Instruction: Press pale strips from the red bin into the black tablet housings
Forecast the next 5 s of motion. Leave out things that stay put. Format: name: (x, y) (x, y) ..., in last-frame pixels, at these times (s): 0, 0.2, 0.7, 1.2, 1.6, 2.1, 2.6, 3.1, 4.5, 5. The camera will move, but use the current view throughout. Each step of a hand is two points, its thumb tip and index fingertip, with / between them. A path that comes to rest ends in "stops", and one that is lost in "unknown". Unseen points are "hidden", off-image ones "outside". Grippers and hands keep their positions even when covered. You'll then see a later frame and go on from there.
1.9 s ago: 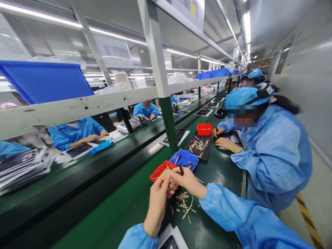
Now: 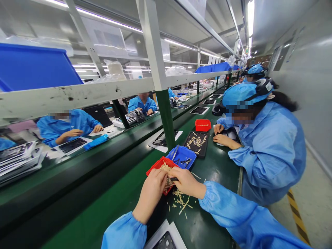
black tweezers: (174, 179) (175, 175) (176, 175) (177, 173) (174, 183) (175, 176) (180, 169) outside outside outside
black tablet housing on white sheet: (165, 243) (165, 243) (165, 243) (165, 243) (165, 243) (165, 243) hidden hidden outside outside
pale strip: (168, 175) (169, 173) (169, 173) (170, 180) (165, 180) (169, 177) (168, 169) outside outside outside
left hand: (167, 176)/(169, 176) (166, 175)/(168, 173) (166, 174)/(168, 175) (170, 186)/(171, 193) (166, 180)/(168, 186) (167, 185)/(168, 194) outside outside outside outside
right hand: (175, 178)/(170, 180) (173, 175)/(171, 178) (172, 174)/(170, 178) (172, 173)/(173, 178) (170, 181)/(167, 180) (173, 176)/(170, 176) (172, 170)/(167, 171) outside outside outside

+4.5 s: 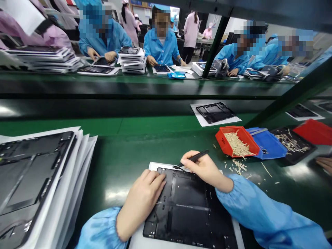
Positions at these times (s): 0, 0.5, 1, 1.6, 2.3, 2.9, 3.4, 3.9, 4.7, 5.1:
black tweezers: (192, 159) (184, 167) (184, 168) (184, 170) (192, 167) (191, 166) (191, 164) (190, 165) (189, 170) (192, 167)
black tablet housing on white sheet: (188, 209) (186, 206) (187, 206) (187, 205) (187, 204) stops
left hand: (163, 183)/(167, 177) (163, 183)/(165, 173) (159, 185)/(169, 171) (159, 185)/(169, 171) (160, 183)/(169, 170) (164, 185)/(174, 174) (165, 184)/(175, 170) stops
right hand: (181, 162)/(182, 164) (175, 169)/(173, 170) (175, 169)/(172, 170) (175, 169)/(172, 172) (181, 166)/(180, 170) (181, 166)/(178, 169) (182, 163)/(179, 167) (182, 164)/(178, 166) (181, 168)/(178, 170) (184, 165)/(180, 167)

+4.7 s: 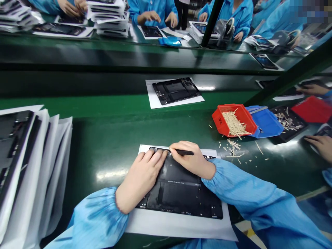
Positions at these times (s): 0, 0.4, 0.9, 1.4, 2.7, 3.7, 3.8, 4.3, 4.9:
black tweezers: (182, 152) (184, 149) (183, 152) (189, 146) (189, 147) (190, 153) (189, 154) (192, 156) (185, 154)
left hand: (157, 164)/(167, 151) (157, 165)/(168, 151) (158, 163)/(169, 151) (157, 163)/(169, 152) (157, 163)/(171, 152) (159, 164)/(167, 152) (159, 164)/(167, 152) (159, 164)/(166, 153) (160, 156)/(163, 147)
right hand: (173, 150)/(170, 152) (176, 147)/(172, 149) (174, 152)/(170, 153) (179, 146)/(177, 150) (181, 147)/(177, 150) (178, 151)/(176, 153) (178, 153)/(175, 154) (180, 153)/(179, 155) (174, 154)/(171, 154)

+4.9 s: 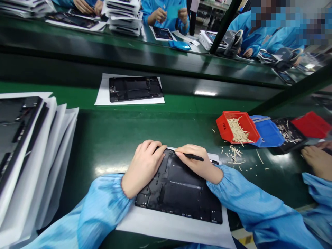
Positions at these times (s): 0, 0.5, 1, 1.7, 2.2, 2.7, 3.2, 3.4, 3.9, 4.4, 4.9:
black tweezers: (190, 156) (191, 157) (191, 159) (187, 156) (185, 157) (186, 158) (186, 159) (186, 158) (187, 157) (215, 151) (262, 141)
black tablet housing on white sheet: (135, 89) (135, 89) (135, 89) (135, 89) (135, 89) (135, 89) (135, 89) (135, 89) (135, 89) (135, 89) (77, 76)
left hand: (164, 155)/(167, 147) (163, 156)/(167, 148) (162, 156)/(166, 148) (165, 155)/(166, 152) (163, 157)/(165, 154) (164, 156)/(165, 153) (164, 156)/(166, 152) (164, 156)/(165, 153) (163, 153)/(165, 151) (166, 152)/(163, 149) (98, 89)/(99, 96)
right hand: (178, 154)/(175, 154) (180, 155)/(176, 155) (179, 157)/(175, 157) (176, 156)/(171, 156) (174, 156)/(170, 157) (174, 158)/(169, 159) (174, 158)/(170, 158) (174, 158)/(170, 159) (173, 158)/(168, 157) (203, 149)/(197, 148) (258, 134)/(253, 132)

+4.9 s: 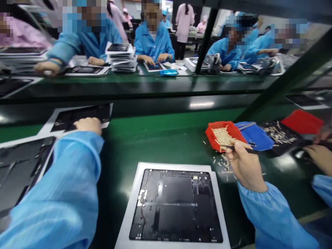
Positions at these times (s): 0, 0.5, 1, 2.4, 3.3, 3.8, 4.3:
black tweezers: (239, 148) (246, 143) (249, 144) (180, 182) (180, 187) (187, 174) (177, 141)
black tablet housing on white sheet: (81, 118) (90, 119) (97, 120) (152, 137) (152, 137) (154, 139) (147, 139)
right hand: (234, 142)/(230, 141) (237, 138)/(234, 140) (237, 138)/(236, 141) (169, 179)/(165, 178) (168, 181)/(164, 179) (178, 169)/(171, 165) (176, 146)/(171, 140)

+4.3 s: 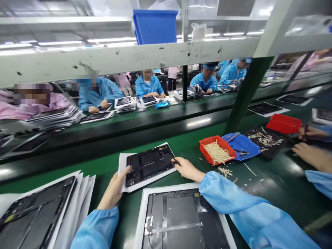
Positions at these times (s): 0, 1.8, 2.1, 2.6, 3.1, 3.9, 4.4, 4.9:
black tweezers: (176, 162) (233, 182) (236, 182) (231, 180) (241, 169) (244, 159) (235, 156) (233, 159)
black tablet housing on white sheet: (183, 224) (219, 200) (228, 195) stops
pale strip: hidden hidden hidden hidden (231, 168) (230, 160) (224, 154) (225, 154)
left hand: (133, 170)/(133, 172) (206, 190)/(207, 186) (218, 174)/(219, 177) (222, 171)/(224, 173) (233, 168)/(231, 173) (234, 161)/(229, 166) (223, 156)/(225, 158) (224, 156)/(227, 158)
right hand: (176, 166)/(171, 162) (237, 175)/(237, 178) (239, 176)/(237, 175) (236, 176)/(232, 175) (237, 168)/(233, 167) (231, 158)/(231, 163) (225, 155)/(227, 159) (227, 157)/(228, 161)

